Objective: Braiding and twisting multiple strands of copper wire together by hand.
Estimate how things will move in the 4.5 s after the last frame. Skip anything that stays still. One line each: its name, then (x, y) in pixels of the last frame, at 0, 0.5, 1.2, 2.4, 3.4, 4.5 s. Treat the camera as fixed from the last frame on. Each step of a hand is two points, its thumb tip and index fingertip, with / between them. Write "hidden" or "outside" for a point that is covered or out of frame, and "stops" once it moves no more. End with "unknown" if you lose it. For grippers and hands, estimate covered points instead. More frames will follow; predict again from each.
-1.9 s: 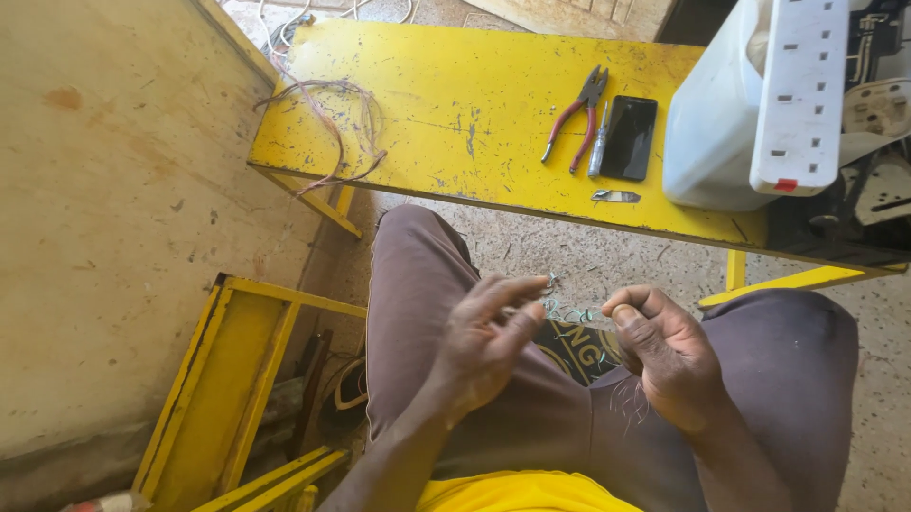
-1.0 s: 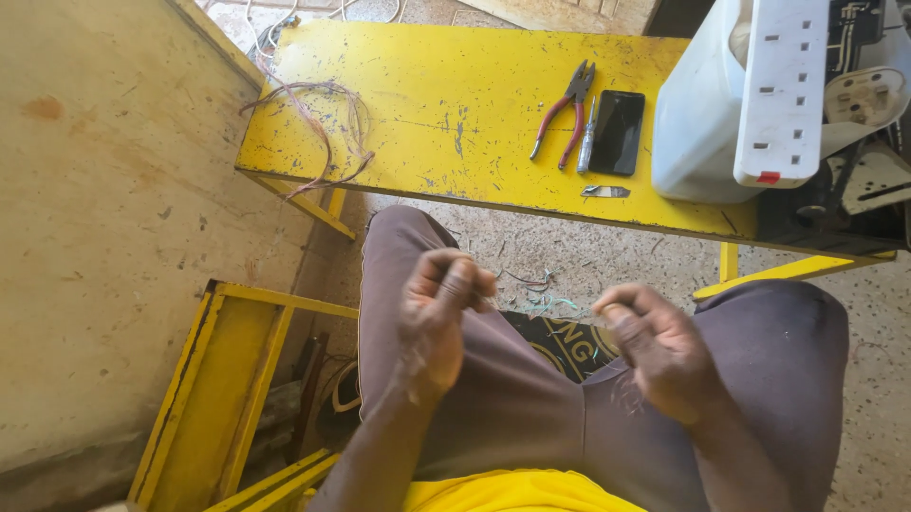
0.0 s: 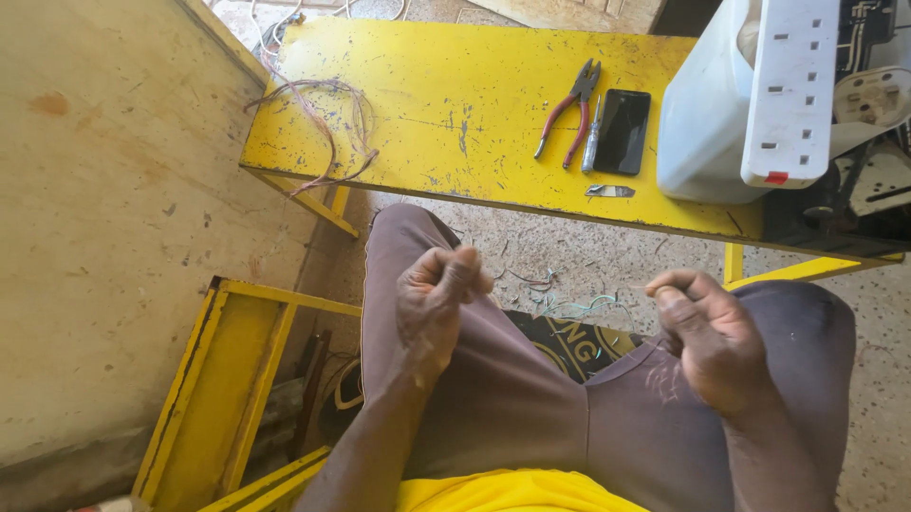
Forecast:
thin copper wire strands with green insulation: (652, 313) (609, 304) (628, 308) (608, 302) (564, 300) (539, 292)
left hand: (467, 253)/(473, 276) (603, 321)/(595, 317) (451, 238)/(459, 242) (514, 253)/(529, 262) (537, 288)/(545, 282) (531, 276)/(540, 273)
right hand: (667, 299)/(647, 297) (633, 306)/(616, 304) (642, 307)/(625, 307) (629, 303)/(609, 297) (590, 305)/(573, 302) (593, 317)/(577, 285)

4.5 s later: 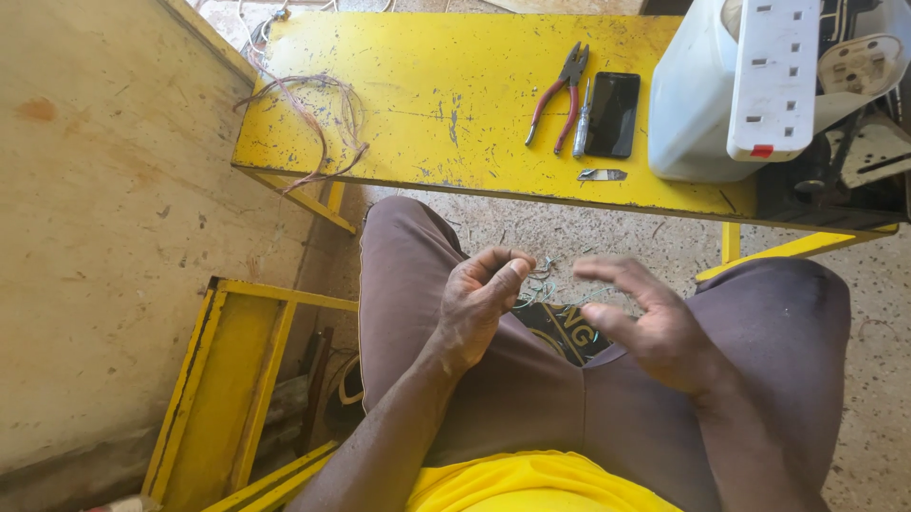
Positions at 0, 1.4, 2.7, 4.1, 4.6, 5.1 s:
thin copper wire strands with green insulation: (532, 279) (539, 279) (575, 298) (599, 290) (567, 281) (584, 285)
left hand: (523, 263)/(533, 260) (528, 265)/(535, 259) (562, 294)/(585, 292) (556, 298)/(567, 264) (538, 270)/(551, 254) (567, 293)/(576, 281)
right hand: (587, 301)/(570, 270) (556, 287)/(538, 285) (607, 289)/(585, 285) (618, 289)/(592, 287) (604, 298)/(575, 301) (623, 290)/(597, 287)

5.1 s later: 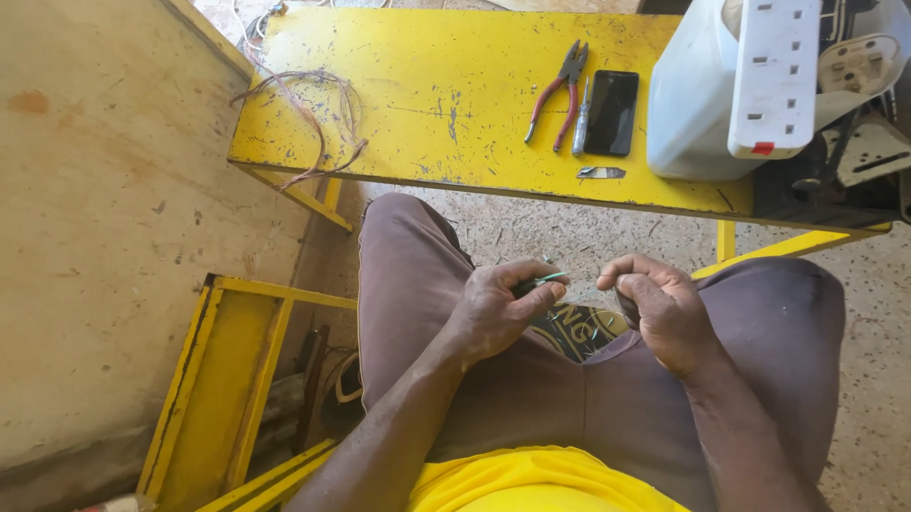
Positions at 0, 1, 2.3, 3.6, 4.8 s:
thin copper wire strands with green insulation: (584, 282) (608, 286) (610, 285) (549, 272) (545, 275)
left hand: (567, 289)/(576, 278) (533, 243)/(530, 223) (512, 245)/(529, 249) (549, 275)/(550, 264) (523, 257)/(529, 242)
right hand: (622, 286)/(596, 284) (628, 285)/(598, 285) (630, 288)/(602, 287) (560, 270)/(536, 262) (570, 274)/(546, 283)

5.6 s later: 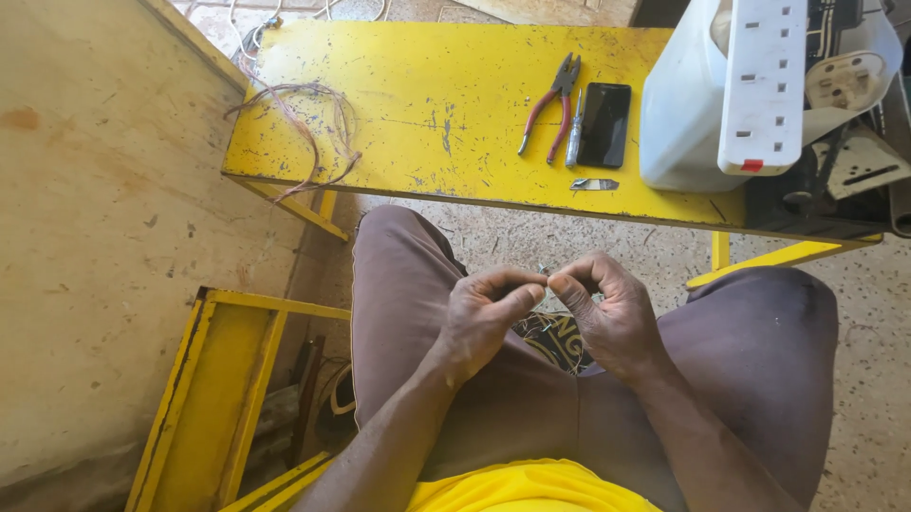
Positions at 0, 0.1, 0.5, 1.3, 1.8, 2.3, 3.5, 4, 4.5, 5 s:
thin copper wire strands with green insulation: (548, 284) (545, 277) (534, 284) (538, 289) (543, 282) (549, 291) (543, 289) (538, 286) (580, 297) (598, 277)
left hand: (547, 291)/(552, 277) (528, 276)/(535, 263) (517, 271)/(531, 269) (530, 275)/(541, 273) (473, 242)/(505, 267) (550, 304)/(548, 285) (518, 275)/(520, 269) (508, 269)/(513, 262) (528, 279)/(537, 269) (517, 274)/(512, 261)
right hand: (555, 274)/(554, 281) (556, 275)/(555, 286) (586, 265)/(570, 263) (546, 295)/(529, 295) (582, 286)/(557, 290) (575, 289)/(561, 291) (571, 289)/(552, 294) (581, 287)/(546, 273) (588, 283)/(564, 249) (626, 252)/(599, 249)

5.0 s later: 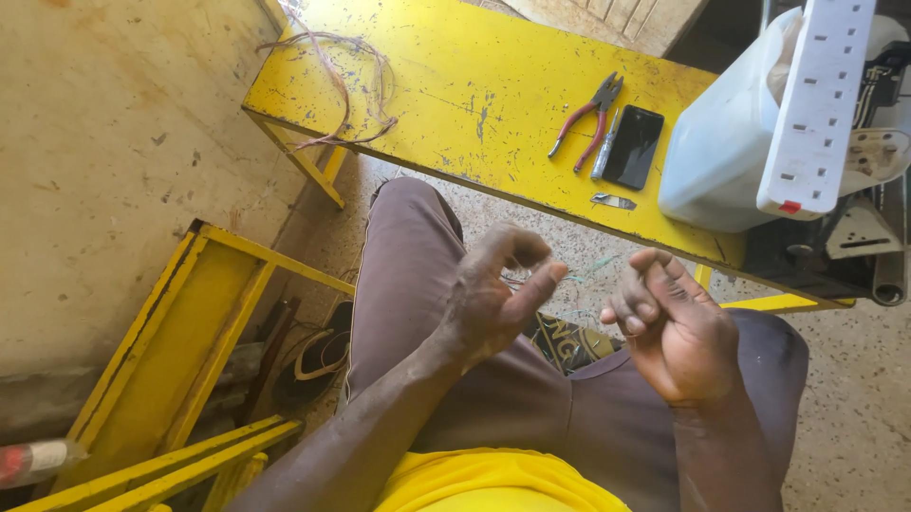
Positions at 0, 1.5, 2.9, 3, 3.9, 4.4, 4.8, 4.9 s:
thin copper wire strands with green insulation: (626, 284) (433, 315) hidden hidden hidden hidden hidden hidden
short green insulated wire: hidden hidden hidden hidden (560, 266) (562, 280) (571, 279) (574, 278)
left hand: (557, 265)/(553, 252) (407, 321)/(419, 320) (371, 47)/(329, 68) (438, 93)/(412, 87) (559, 276)/(566, 266) (559, 285)/(570, 276) (569, 282)/(581, 275) (569, 279)/(581, 270)
right hand: (659, 266)/(633, 257) (756, 272)/(749, 261) (647, 288)/(626, 287) (653, 289)/(633, 292) (608, 296)/(585, 296) (665, 275)/(643, 278) (672, 260)/(651, 276) (664, 261)/(643, 278)

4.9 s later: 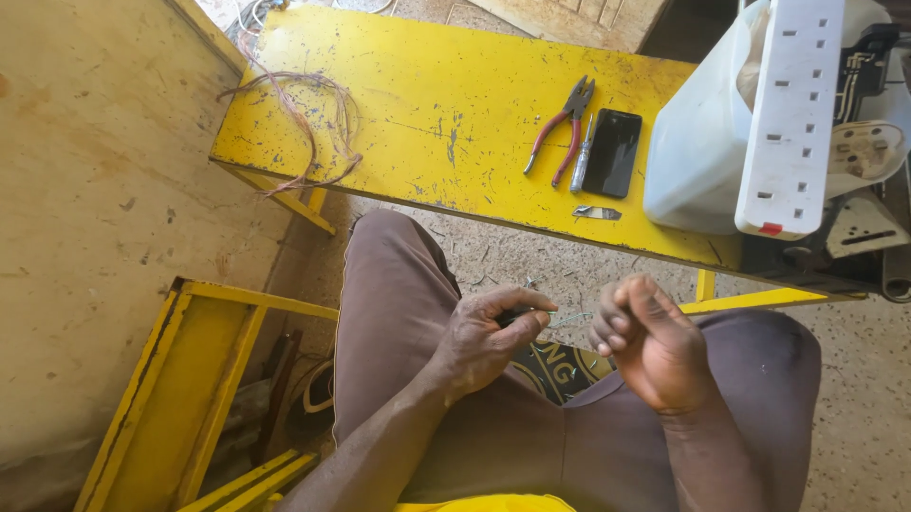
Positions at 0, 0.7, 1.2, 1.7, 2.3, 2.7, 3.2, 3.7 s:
short green insulated wire: (549, 314) (549, 304) (555, 307) (544, 320) (543, 325) (546, 326) (544, 334) (517, 305)
left hand: (544, 316)/(557, 304) (547, 294)/(555, 276) (549, 307)/(548, 298) (541, 309)/(546, 309) (537, 316)/(540, 316) (535, 313)/(542, 316) (530, 306)/(534, 314) (490, 283)/(497, 291)
right hand: (644, 285)/(623, 306) (561, 315)/(545, 309) (570, 314)/(552, 313) (553, 323)/(540, 319) (554, 328)/(540, 326) (559, 331)/(543, 333) (564, 332)/(550, 333) (591, 320)/(577, 322)

